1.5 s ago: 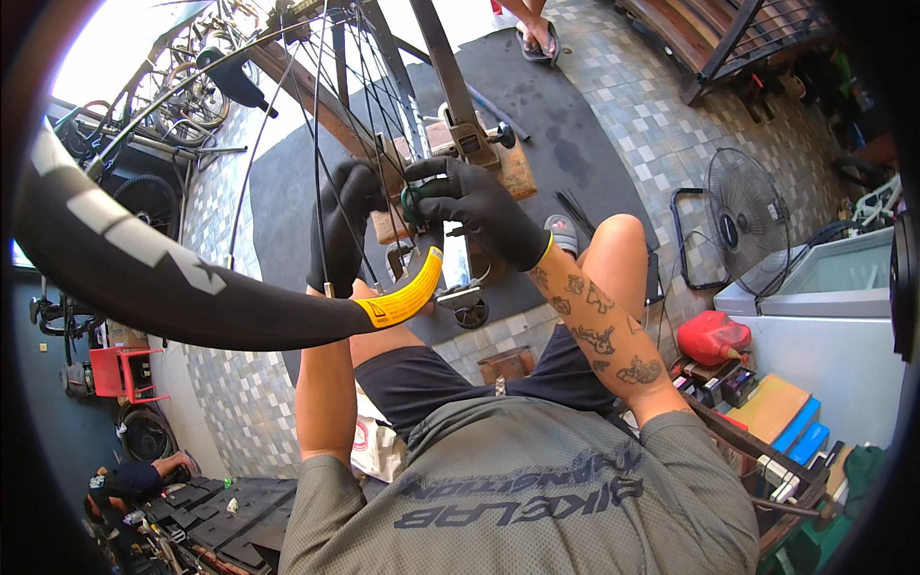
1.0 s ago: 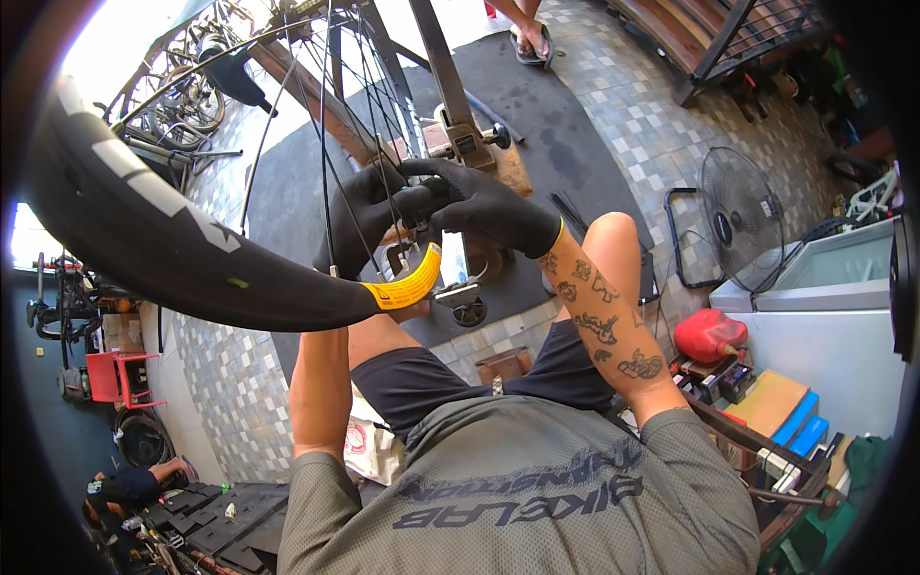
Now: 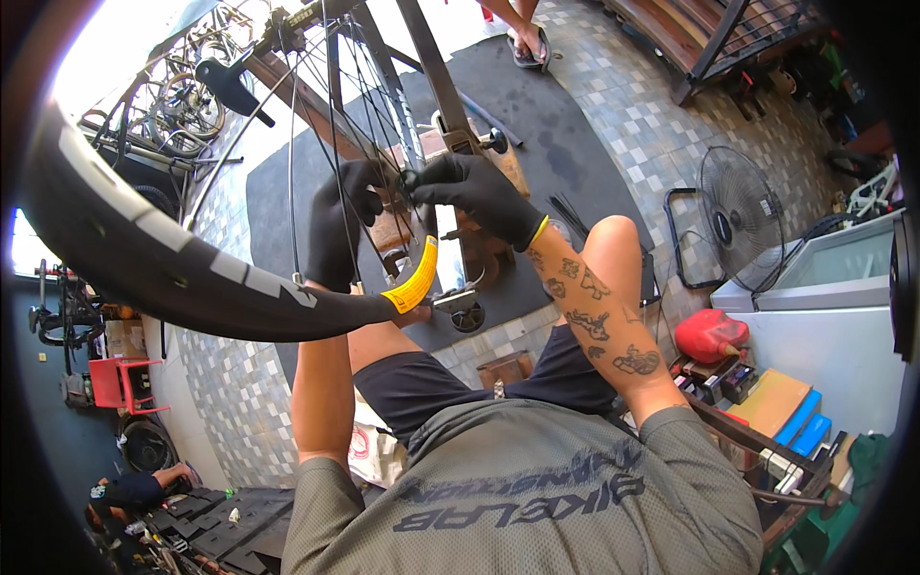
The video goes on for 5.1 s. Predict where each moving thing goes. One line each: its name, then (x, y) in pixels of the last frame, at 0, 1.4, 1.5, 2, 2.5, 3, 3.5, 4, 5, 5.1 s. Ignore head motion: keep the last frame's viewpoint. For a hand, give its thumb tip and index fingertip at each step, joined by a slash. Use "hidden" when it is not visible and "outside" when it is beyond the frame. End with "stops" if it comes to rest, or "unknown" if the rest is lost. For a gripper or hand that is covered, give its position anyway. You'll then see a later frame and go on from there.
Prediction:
black spoked bicycle wheel with yellow label: (273, 151) (274, 143) (276, 145) (275, 146) (280, 142) (278, 150) (282, 136) (279, 137) (264, 113) (267, 91)
small green spoke wrench: (408, 183) (405, 196) (408, 199) (407, 201) (411, 192) (409, 195) stops
left hand: (377, 169)/(389, 169) (417, 191)/(411, 189) (415, 191)/(403, 185) (408, 210)/(422, 199) (415, 199)/(411, 203) (374, 175)/(383, 173) (360, 169)/(366, 149) (374, 170)/(372, 151) (373, 174)/(379, 159) (378, 177)/(381, 159)
right hand: (423, 198)/(417, 189) (422, 224)/(393, 175) (419, 219)/(395, 175) (425, 224)/(389, 181) (428, 225)/(393, 175) (422, 203)/(417, 190) (423, 218)/(423, 209) (417, 216)/(408, 191) stops

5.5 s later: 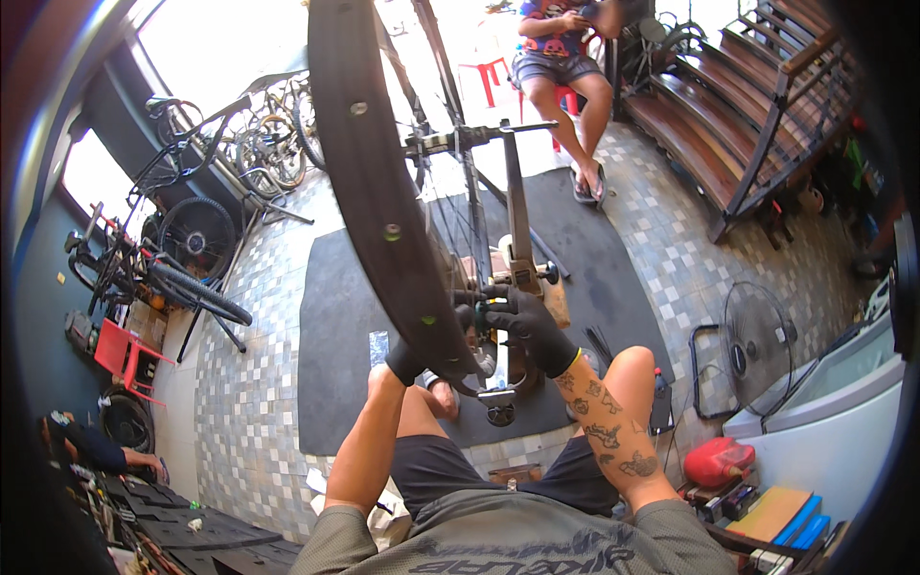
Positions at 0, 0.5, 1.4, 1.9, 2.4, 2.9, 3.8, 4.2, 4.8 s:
black spoked bicycle wheel with yellow label: (402, 180) (470, 172) (372, 210) (374, 229) (369, 231) (375, 231) (378, 230) (375, 230) (392, 246)
left hand: (463, 309)/(470, 296) (490, 315)/(491, 302) (489, 296)/(475, 306) (474, 287)/(480, 277) (478, 280)/(481, 266) (462, 294)/(466, 295) (479, 302)/(479, 302) (477, 309)/(484, 307) (490, 296)/(481, 295)
right hand: (487, 316)/(478, 296) (496, 332)/(482, 292) (487, 315)/(483, 304) (488, 325)/(488, 314) (484, 322)/(482, 311) (482, 312)/(474, 293) (485, 325)/(471, 294) (487, 326)/(471, 296) (492, 314)/(486, 307)

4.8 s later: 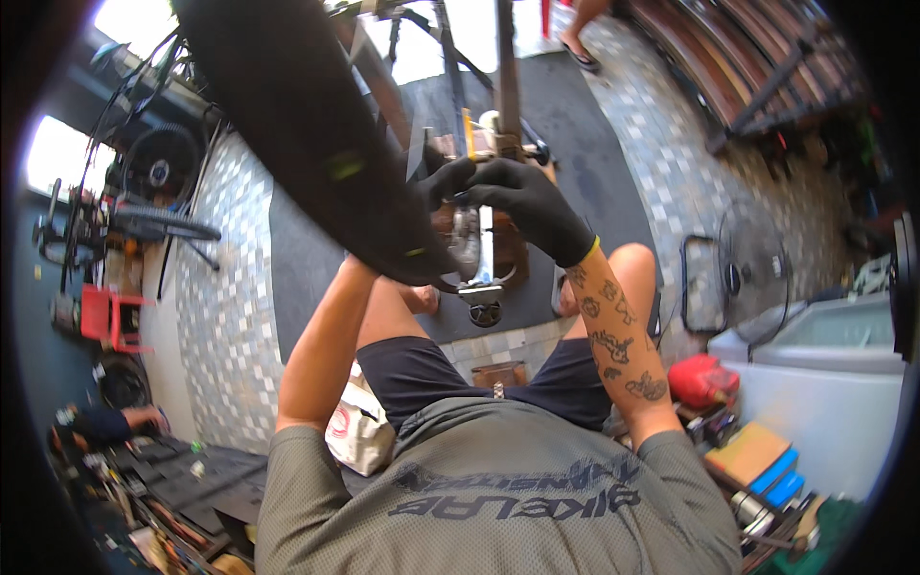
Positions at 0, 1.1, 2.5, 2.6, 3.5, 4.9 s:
black spoked bicycle wheel with yellow label: (352, 122) (494, 82) (495, 48) stops
left hand: (473, 172)/(461, 172) (280, 153)/(360, 147) (375, 263)/(401, 260) (382, 264)/(405, 262) (381, 275)/(386, 252) (384, 265)/(396, 253)
right hand: (475, 194)/(467, 187) (535, 267)/(541, 252) (509, 292)/(504, 284) (508, 282)/(508, 272) (474, 248)/(479, 236) (483, 284)/(480, 278)

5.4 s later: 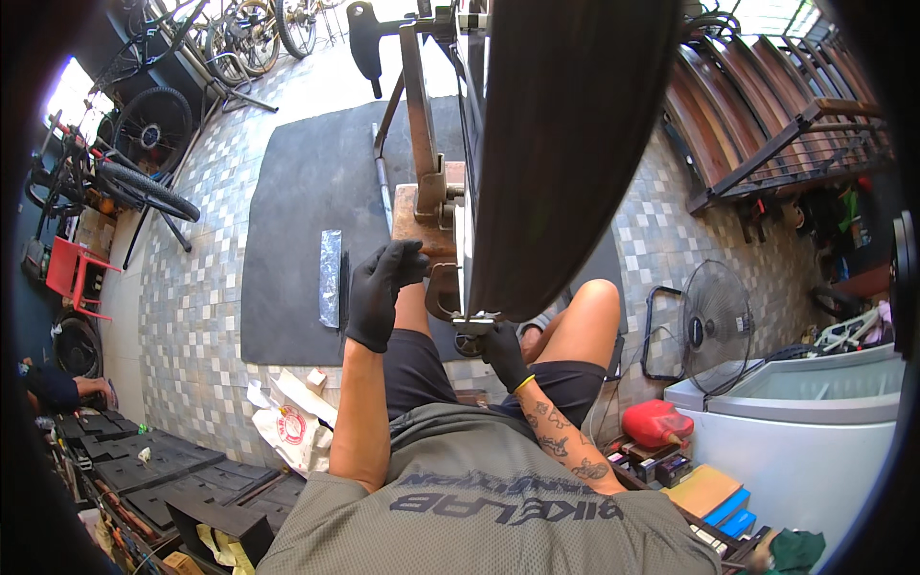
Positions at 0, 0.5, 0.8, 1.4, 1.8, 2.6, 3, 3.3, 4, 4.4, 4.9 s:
black spoked bicycle wheel with yellow label: (553, 129) (553, 129) (553, 129) (553, 129) (553, 129) (554, 121) (393, 96) (382, 79) (380, 80) (400, 81) (404, 88)
small green spoke wrench: hidden hidden hidden hidden hidden hidden (483, 342) (493, 341) (491, 343) (491, 346) (497, 301)
left hand: (393, 248)/(414, 244) (397, 252)/(418, 249) (393, 259)/(415, 256) (401, 256)/(420, 255) (422, 228)/(437, 221) (482, 233)/(474, 181) (465, 195)/(461, 177) (460, 182)/(462, 163) (449, 173)/(453, 168) (421, 189)/(420, 173) (455, 185)/(475, 189)
right hand: (481, 323)/(473, 334) (492, 295)/(493, 287) (488, 299)/(485, 292) (481, 333)/(459, 331) (478, 326)/(461, 329) (485, 336)/(482, 328) (481, 341)/(476, 335) (490, 334)/(486, 328) (488, 340)/(483, 332) (489, 343)/(483, 345) (515, 311)/(515, 319)

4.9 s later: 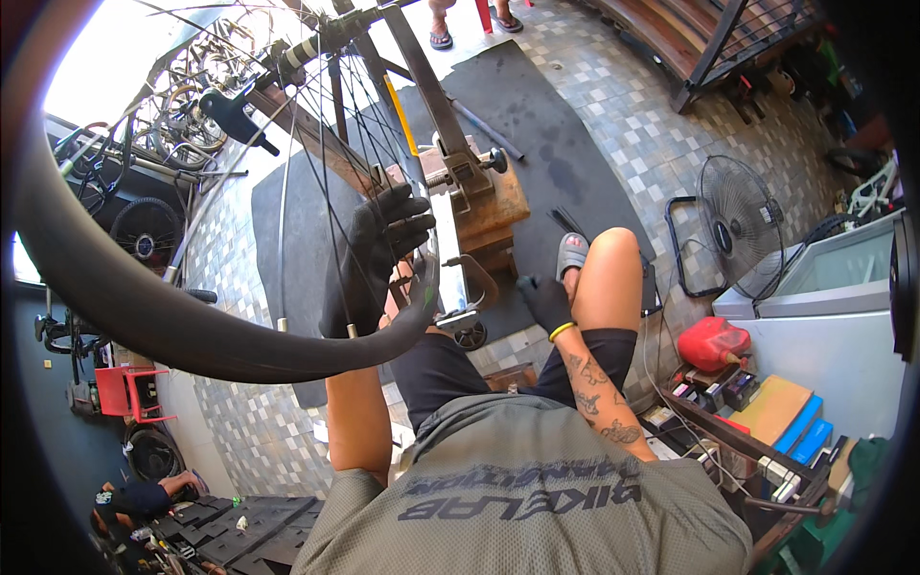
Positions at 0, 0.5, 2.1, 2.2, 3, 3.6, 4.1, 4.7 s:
black spoked bicycle wheel with yellow label: (259, 158) (274, 167) (484, 79) (485, 79) (493, 80) (282, 166) (270, 168) (274, 168)
small green spoke wrench: (492, 280) (453, 206) (431, 214) (430, 217) (433, 217) (428, 197) (425, 180) (410, 231)
left hand: (367, 205)/(403, 192) (391, 197)/(409, 190) (422, 229)/(431, 208) (422, 228)/(431, 208) (422, 241)/(431, 230) (428, 220)/(416, 219) (397, 224)/(401, 200) (404, 199)/(408, 180)
right hand: (521, 280)/(525, 288) (465, 210)/(454, 208) (440, 233)/(418, 198) (441, 234)/(421, 197) (430, 237)/(412, 195) (428, 245)/(408, 202) (427, 198)/(426, 188) (426, 246)/(413, 219)

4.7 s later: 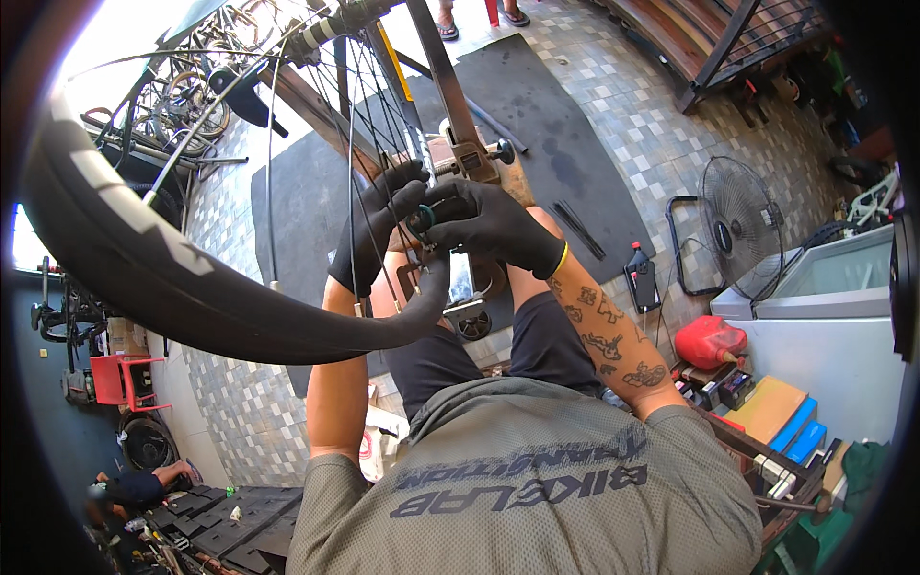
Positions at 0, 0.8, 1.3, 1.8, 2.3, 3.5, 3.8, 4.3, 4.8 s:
black spoked bicycle wheel with yellow label: (280, 151) (287, 115) (334, 86) (282, 129) (274, 155) (349, 92) (312, 91) (283, 79) (274, 91)
small green spoke wrench: (420, 218) (440, 210) (442, 202) (426, 211) (433, 208) (434, 204) (434, 203) (420, 212) (420, 226)
left hand: (415, 185)/(417, 168) (429, 214)/(424, 218) (404, 212)/(409, 213) (419, 189)/(406, 189) (423, 166)/(415, 140) (418, 228)/(421, 200) (407, 217)/(425, 203) (432, 218)/(416, 225) (422, 240)/(437, 220)
right hand: (436, 233)/(423, 206) (443, 238)/(418, 200) (441, 230)/(415, 198) (436, 222)/(425, 215) (445, 225)/(439, 215) (437, 224)/(426, 200) (440, 228)/(423, 186) (444, 245)/(412, 195) (435, 240)/(413, 193)

